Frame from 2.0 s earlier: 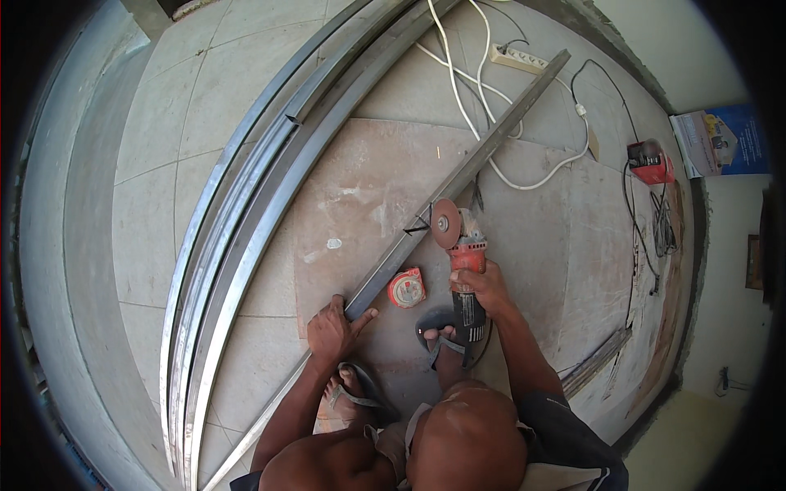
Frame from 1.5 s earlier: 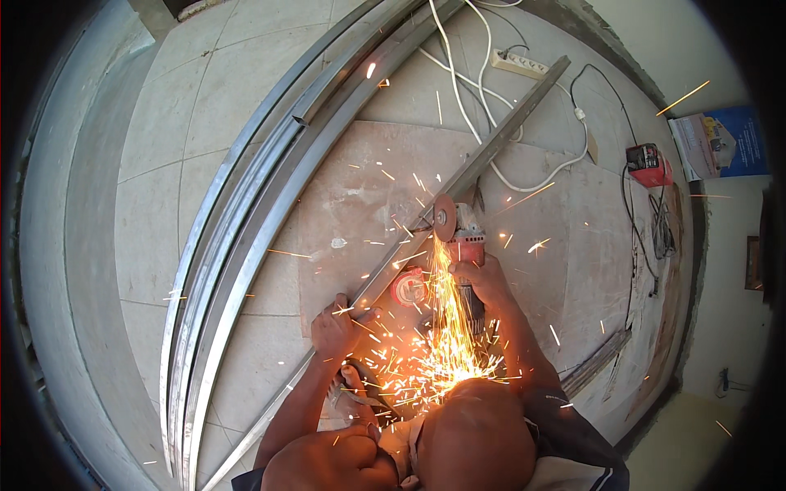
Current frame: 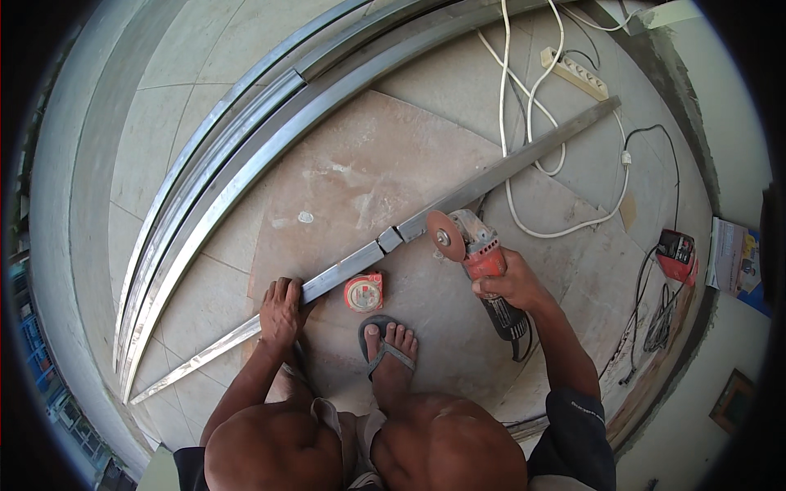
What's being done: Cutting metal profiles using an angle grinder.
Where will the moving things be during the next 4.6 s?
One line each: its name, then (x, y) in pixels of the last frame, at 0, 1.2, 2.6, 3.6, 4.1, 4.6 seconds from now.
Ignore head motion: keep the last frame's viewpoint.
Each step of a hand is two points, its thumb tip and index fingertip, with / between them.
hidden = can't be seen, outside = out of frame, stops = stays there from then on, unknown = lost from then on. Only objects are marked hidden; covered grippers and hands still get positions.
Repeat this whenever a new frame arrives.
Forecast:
red and black angle grinder: (484, 263) (481, 253) (478, 253) (498, 261) (511, 220) (460, 179)
notched square metal tube: (368, 254) (368, 260) (369, 261) (375, 267) (356, 237) (353, 239)
left hand: (315, 300)/(300, 283) (320, 302)/(301, 284) (323, 304)/(303, 283) (330, 313)/(300, 290) (313, 288)/(280, 273) (313, 281)/(278, 270)
right hand: (475, 286)/(476, 268) (466, 281)/(468, 252) (466, 277)/(467, 249) (487, 284)/(488, 255) (507, 255)/(494, 212) (475, 207)/(449, 181)

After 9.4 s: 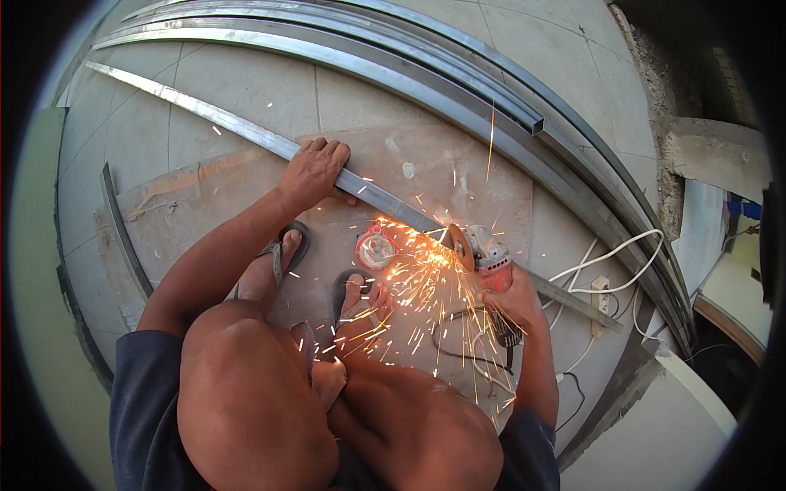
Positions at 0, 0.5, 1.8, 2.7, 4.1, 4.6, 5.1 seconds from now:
red and black angle grinder: (496, 277) (493, 276) (439, 293) (440, 298) (419, 283) stops
notched square metal tube: (399, 210) (397, 210) (402, 203) (405, 198) stops
left hand: (348, 202)/(339, 161) (348, 202)/(337, 161) (355, 198)/(340, 154) (357, 193)/(342, 152) (356, 167)/(346, 153) (348, 184)/(347, 153) (348, 172)/(345, 150)
right hand: (482, 296)/(489, 268) (480, 295)/(490, 264) (421, 297)/(430, 285) (420, 297)/(434, 290) (397, 282)/(414, 272) (399, 286)/(412, 277) (397, 280)/(415, 270)

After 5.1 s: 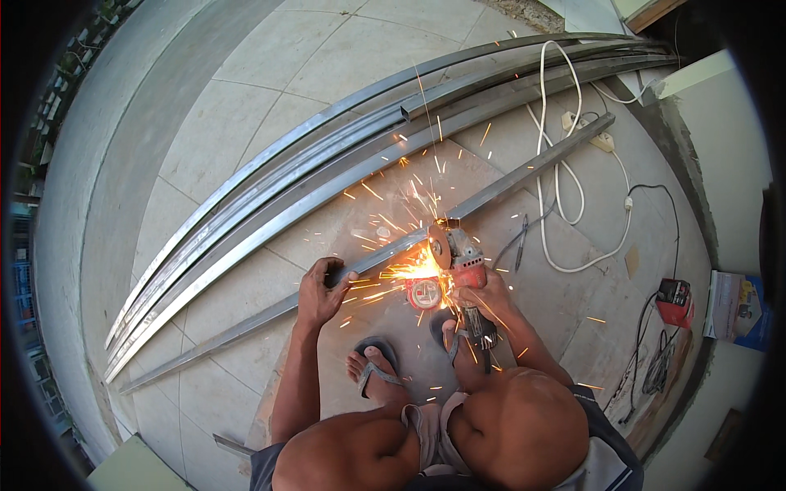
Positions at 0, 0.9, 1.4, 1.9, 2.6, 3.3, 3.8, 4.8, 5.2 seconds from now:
red and black angle grinder: (469, 277) (477, 275) (476, 276) (493, 264) (513, 244) (586, 321) (589, 324) (597, 300) (597, 300)
slim marker pen: (521, 242) (521, 242) (521, 242) (521, 242) (521, 242) (521, 242) (521, 242) (509, 238) (469, 243)
left hand: (356, 276)/(340, 266) (340, 290)/(321, 279) (341, 291)/(322, 279) (427, 330)/(416, 308) (490, 319)/(466, 283) (331, 302)/(316, 279) (336, 293)/(316, 278) (338, 290)/(320, 277) (339, 289)/(322, 276)
right hand: (457, 292)/(461, 273) (466, 289)/(463, 283) (460, 291)/(456, 273) (477, 275)/(473, 261) (489, 263)/(482, 245) (574, 320)/(577, 324) (578, 319)/(586, 324) (500, 240)/(501, 238) (466, 241)/(465, 242)

